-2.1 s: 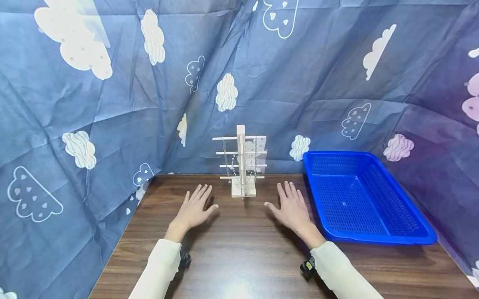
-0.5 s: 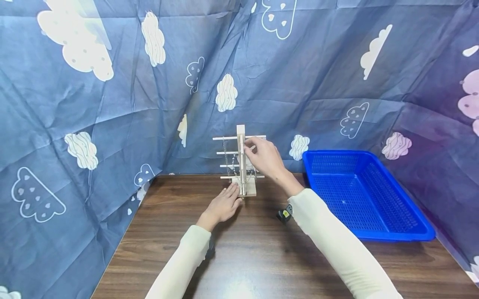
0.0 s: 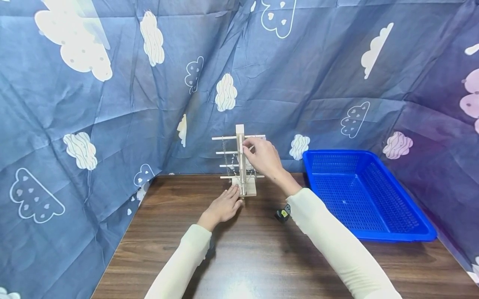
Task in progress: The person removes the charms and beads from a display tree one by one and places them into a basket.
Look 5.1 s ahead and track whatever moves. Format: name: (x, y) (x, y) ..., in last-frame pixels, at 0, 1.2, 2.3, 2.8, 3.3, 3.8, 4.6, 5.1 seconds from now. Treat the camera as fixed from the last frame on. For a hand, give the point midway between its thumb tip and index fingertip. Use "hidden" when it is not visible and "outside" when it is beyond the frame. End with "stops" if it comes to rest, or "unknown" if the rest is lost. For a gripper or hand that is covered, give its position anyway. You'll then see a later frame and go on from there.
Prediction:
thin silver chain necklace: (242, 173) (243, 172) (245, 170) (254, 165) (271, 159) (290, 151) (319, 139) (336, 137)
right hand: (250, 145) (251, 145) (252, 140) (264, 133) (283, 124) (305, 114) (337, 99) (361, 96)

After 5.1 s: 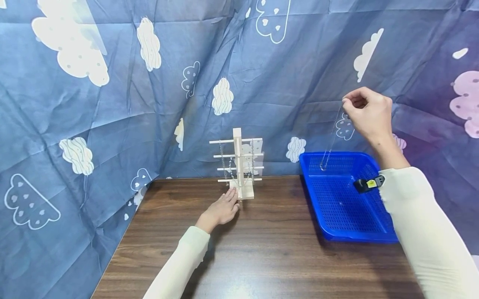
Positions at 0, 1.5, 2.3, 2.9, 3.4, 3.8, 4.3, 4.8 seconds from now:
thin silver chain necklace: (331, 139) (333, 166) (327, 179) (326, 186) stops
right hand: (354, 98) (351, 139) (342, 163) (341, 167) (338, 163) (330, 161) (316, 158) (298, 157)

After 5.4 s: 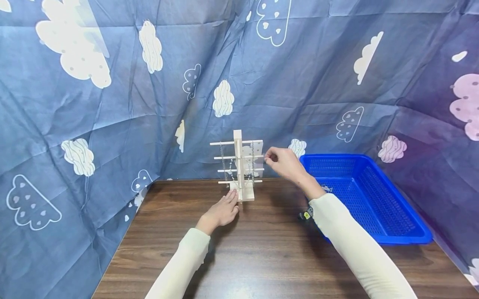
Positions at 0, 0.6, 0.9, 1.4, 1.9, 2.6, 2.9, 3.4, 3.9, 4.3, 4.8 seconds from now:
white beaded bracelet: (237, 170) (237, 170) (237, 170) (237, 170) (238, 171) (240, 170) (240, 171) (240, 173) (239, 178) stops
right hand: (273, 159) (258, 160) (256, 160) (251, 160) (251, 160) (251, 160) (252, 160) (253, 162) (251, 165) stops

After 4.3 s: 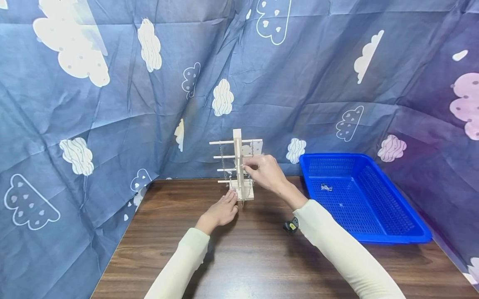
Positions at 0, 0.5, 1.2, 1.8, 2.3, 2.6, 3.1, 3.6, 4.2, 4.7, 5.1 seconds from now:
white beaded bracelet: (239, 179) (238, 180) (241, 179) (250, 172) (251, 172) (249, 173) (252, 172) (260, 169) (272, 160) (287, 152) (301, 146)
right hand: (251, 166) (250, 166) (252, 164) (261, 157) (262, 156) (259, 158) (264, 154) (273, 150) (288, 140) (304, 131) (319, 125)

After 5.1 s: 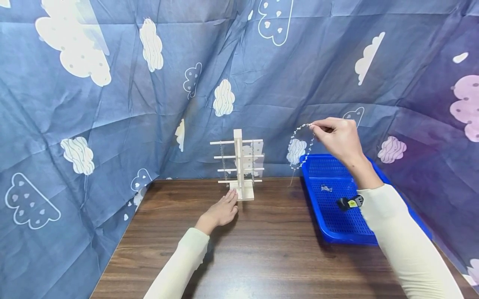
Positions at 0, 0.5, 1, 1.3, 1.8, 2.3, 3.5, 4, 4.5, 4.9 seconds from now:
white beaded bracelet: (302, 147) (317, 141) (332, 137) (339, 139) (345, 146) (345, 159) (336, 181) (337, 184) (339, 189) (340, 190)
right hand: (320, 126) (336, 118) (354, 115) (361, 116) (367, 125) (365, 139) (351, 165) (354, 172) (358, 178) (359, 180)

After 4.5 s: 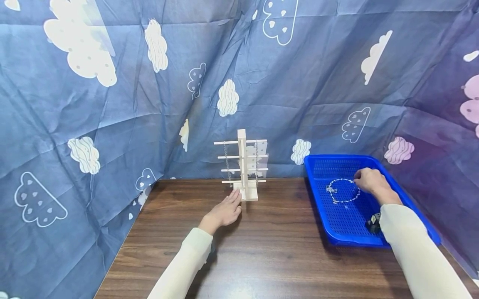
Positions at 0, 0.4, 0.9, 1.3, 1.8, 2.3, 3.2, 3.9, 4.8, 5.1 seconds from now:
right hand: (363, 179) (365, 181) (366, 182) (361, 177) (347, 168) (329, 160) (283, 152) (267, 147) (262, 149) (263, 151)

